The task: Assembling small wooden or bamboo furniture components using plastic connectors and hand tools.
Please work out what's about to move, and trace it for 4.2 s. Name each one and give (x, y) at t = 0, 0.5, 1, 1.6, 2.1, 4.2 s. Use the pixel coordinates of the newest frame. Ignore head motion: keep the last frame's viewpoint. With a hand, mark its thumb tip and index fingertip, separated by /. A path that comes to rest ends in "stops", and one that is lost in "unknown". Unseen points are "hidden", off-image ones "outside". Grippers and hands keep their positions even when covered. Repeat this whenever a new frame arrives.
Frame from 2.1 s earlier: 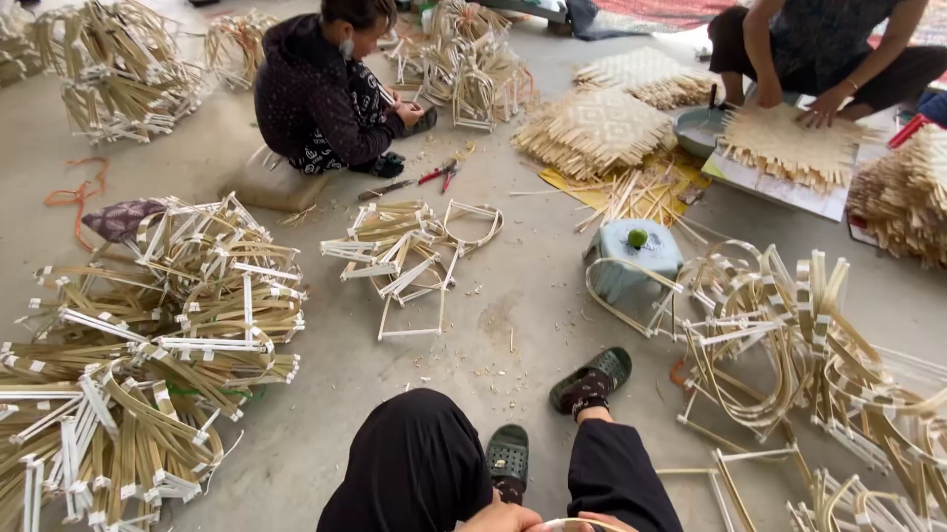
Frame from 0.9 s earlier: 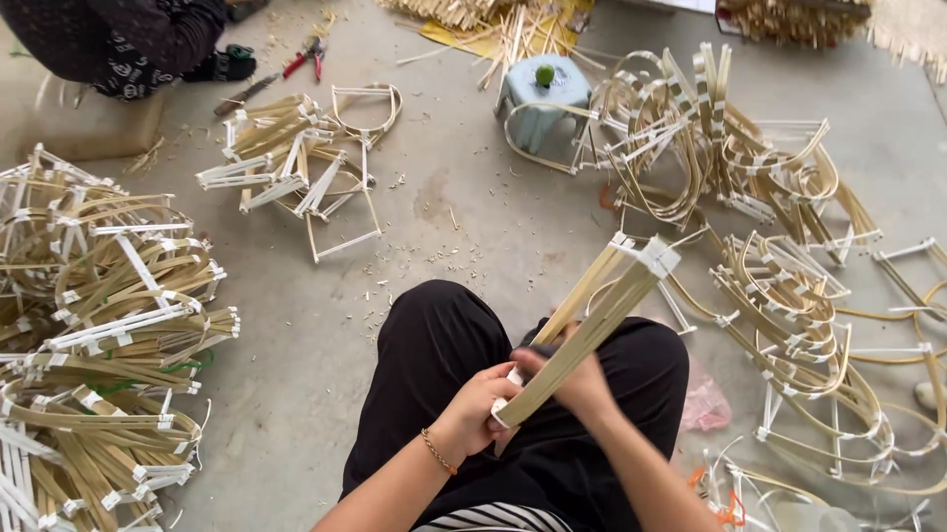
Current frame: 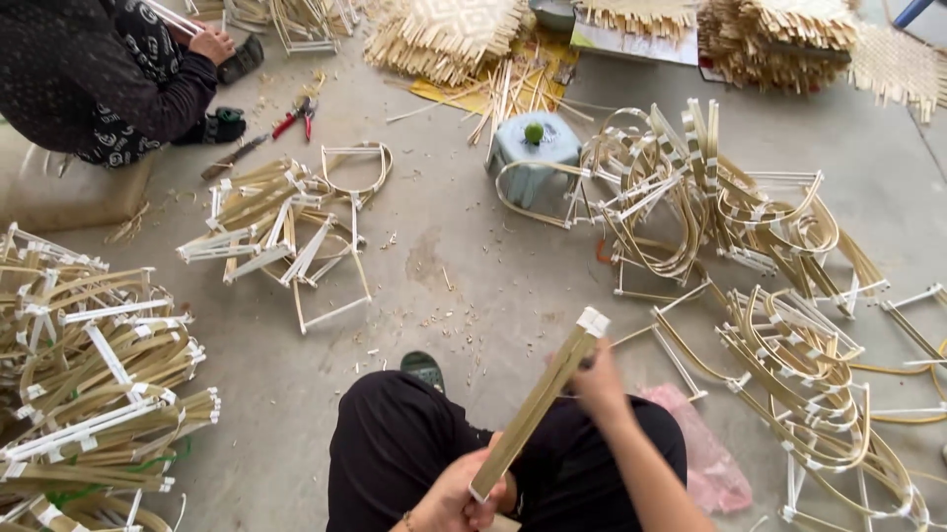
U-shaped bamboo handle pair with white crossbars: (536, 406) (516, 344) (611, 420) (586, 416) (567, 442) (533, 451)
dark sanding pad: (583, 364) (541, 446) (557, 459) (568, 399) (606, 368) hidden
left hand: (497, 457)/(514, 453) (459, 394)/(443, 365) (511, 487)/(511, 459) (515, 470)/(530, 441) (508, 492)/(520, 463) (462, 425)/(470, 413)
right hand: (550, 364)/(578, 333) (547, 447)/(533, 415) (546, 439)/(543, 433) (551, 388)/(585, 361) (588, 362)/(613, 339) (639, 494)/(623, 506)

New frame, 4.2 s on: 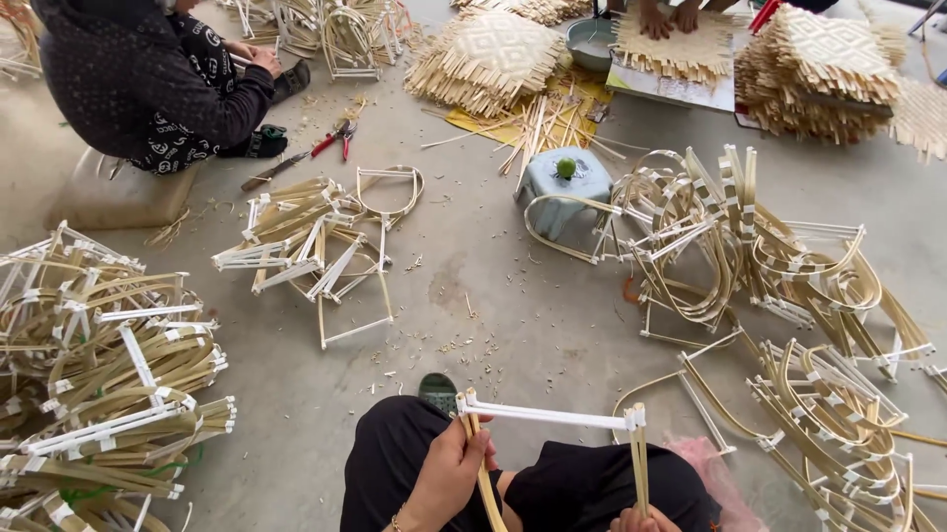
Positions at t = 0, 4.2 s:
U-shaped bamboo handle pair with white crossbars: (550, 465) (390, 224)
bunch of bamboo handle frames: (821, 414) (859, 381)
right hand: (655, 520)/(638, 531) (784, 406)/(842, 380)

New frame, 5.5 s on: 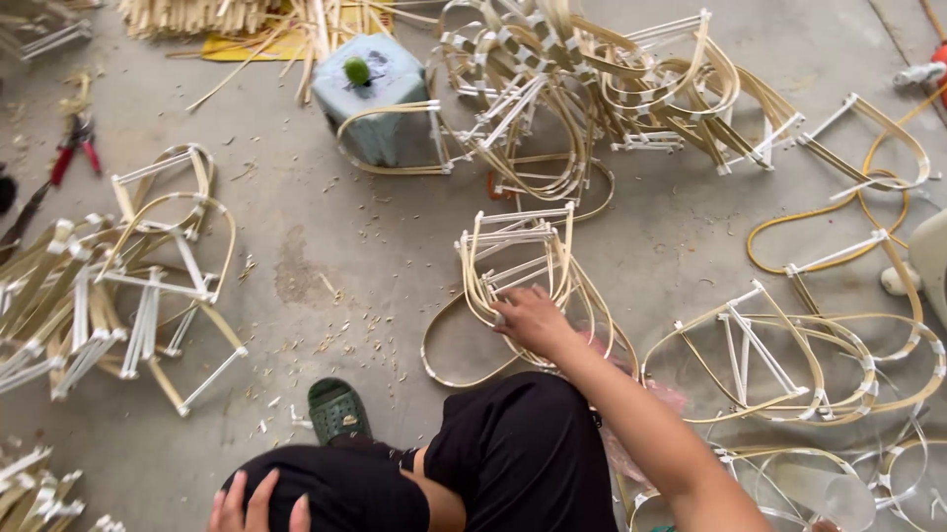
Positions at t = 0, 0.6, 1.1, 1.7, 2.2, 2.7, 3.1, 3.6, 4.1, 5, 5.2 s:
U-shaped bamboo handle pair with white crossbars: hidden (487, 320) (392, 396) (382, 413) (344, 429) (371, 421) (401, 413) (333, 431) (420, 418) (393, 443) (389, 446)
left hand: (297, 501)/(266, 482) (410, 403)/(424, 399) (384, 394)/(345, 389) (330, 437)/(320, 428) (342, 477)/(320, 457) (322, 469)/(383, 419) (383, 459)/(385, 437) (266, 491)/(311, 486) (293, 514)/outside (369, 477)/(386, 451) (371, 482)/(390, 450)
right hand: (496, 331)/(497, 311) (464, 433)/(476, 404) (446, 449)/(438, 437) (473, 453)/(455, 465) (406, 476)/(406, 500) (380, 513)/(386, 529) (388, 525)/(389, 499) (469, 423)/(471, 393) (482, 441)/(457, 419) outside/(436, 500) outside/(430, 515)

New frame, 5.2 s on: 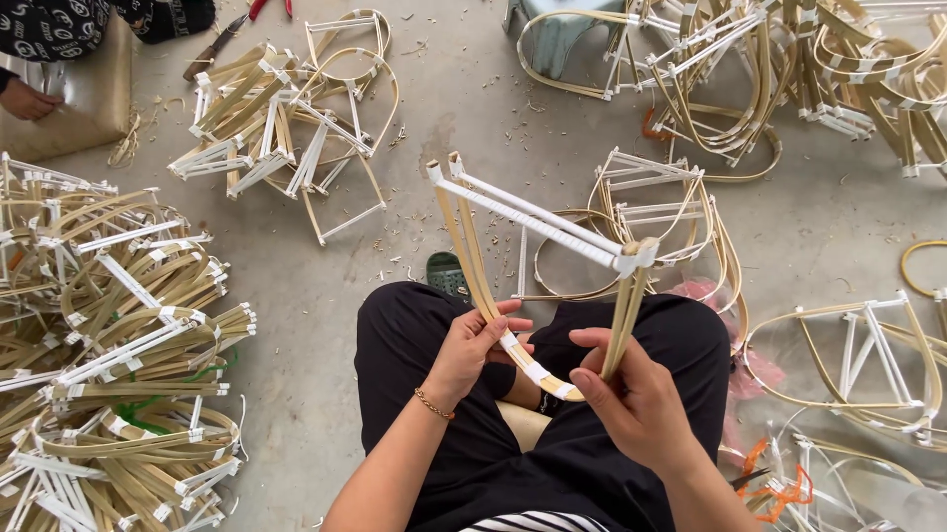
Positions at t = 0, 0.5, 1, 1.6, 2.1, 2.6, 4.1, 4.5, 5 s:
U-shaped bamboo handle pair with white crossbars: (540, 284) (529, 269) (485, 287) (509, 307) (548, 300) (566, 340) (596, 352) (597, 343) (570, 330)
dark sanding pad: hidden (710, 344) (710, 344) (721, 338) (771, 356) (578, 284) (613, 286) (626, 267) (576, 317)
left hand: (502, 316)/(518, 302) (517, 321)/(525, 310) (526, 349)/(530, 341) (525, 362)/(525, 354) (553, 359)/(552, 337) (508, 401)/(523, 360) (524, 403)/(540, 377) (524, 391)/(545, 374) (534, 380)/(546, 359)
right hand: (576, 374)/(579, 337) (587, 390)/(595, 346) (686, 379)/(687, 377) (716, 356)/(730, 345) (769, 367)/(775, 372) (561, 272)/(591, 249) (576, 291)/(605, 265) (611, 258)/(643, 235) (563, 321)/(565, 302)

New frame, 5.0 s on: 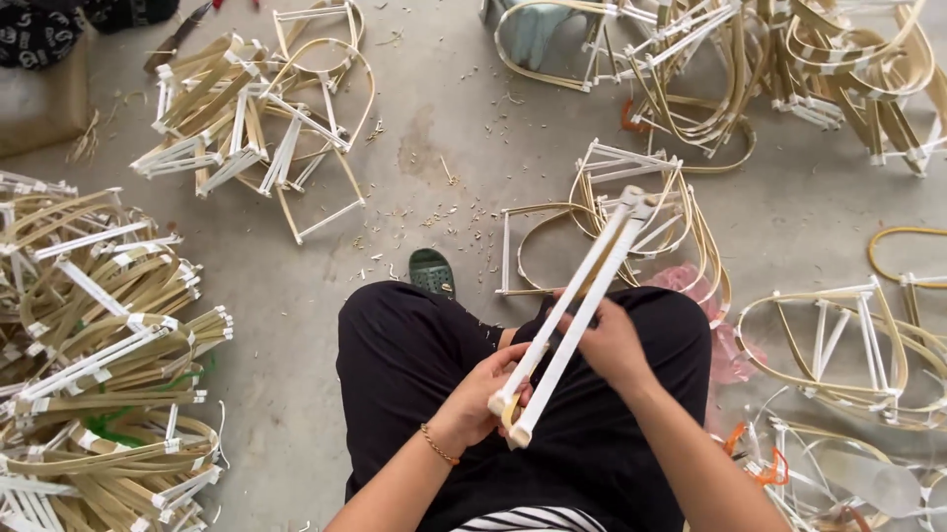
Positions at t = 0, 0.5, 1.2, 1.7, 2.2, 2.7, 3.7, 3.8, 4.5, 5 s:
U-shaped bamboo handle pair with white crossbars: (562, 325) (589, 337) (504, 289) (547, 282) (525, 268) (551, 294) (545, 377) (546, 379) (385, 322) (395, 383)
dark sanding pad: (568, 313) (559, 327) (713, 331) hidden hidden hidden hidden hidden (705, 347) (705, 347)
left hand: (528, 377)/(539, 355) (520, 372)/(526, 339) (483, 334)/(485, 319) (498, 349)/(495, 352) (481, 340)/(480, 342) (508, 367)/(506, 364) (472, 298)/(474, 306) (473, 298)/(475, 312) (432, 265)/(447, 265) (424, 354)/(432, 364)
right hand: (555, 317)/(557, 297) (542, 315)/(555, 305) (713, 333)/(740, 321) (633, 343)/(668, 301) (605, 413)/(601, 374) (616, 328)/(613, 304) (591, 399)/(587, 373) (598, 395)/(592, 371) (756, 363)/(747, 351) (630, 369)/(678, 376)

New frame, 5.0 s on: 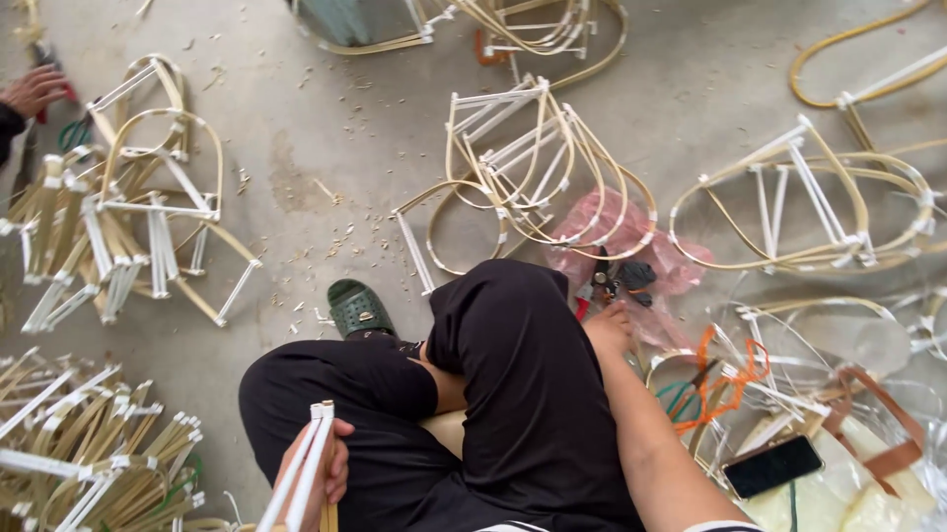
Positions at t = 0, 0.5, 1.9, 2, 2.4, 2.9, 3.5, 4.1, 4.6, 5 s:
U-shaped bamboo handle pair with white crossbars: (303, 476) (335, 484) outside outside outside outside outside outside (421, 521) outside
red-handled pruning shears: (595, 290) (599, 341) (516, 500) (551, 482) outside (516, 513) outside outside (506, 455) (434, 450)
left hand: (325, 432)/(343, 432) (382, 395)/(397, 404) (417, 471)/(440, 474) (420, 477)/(443, 470) (430, 489)/(452, 485) (428, 481)/(452, 479) (424, 469)/(450, 444) (453, 463)/(470, 454) (411, 406)/(424, 393) outside
right hand: (579, 316)/(629, 302) (615, 344)/(612, 339) (563, 509)/(554, 472) (569, 478)/(566, 435) (550, 485)/(549, 464) (553, 469)/(559, 443) (557, 529)/(523, 437) (556, 531)/(524, 435) (547, 463)/(540, 419) (476, 442)/(467, 384)

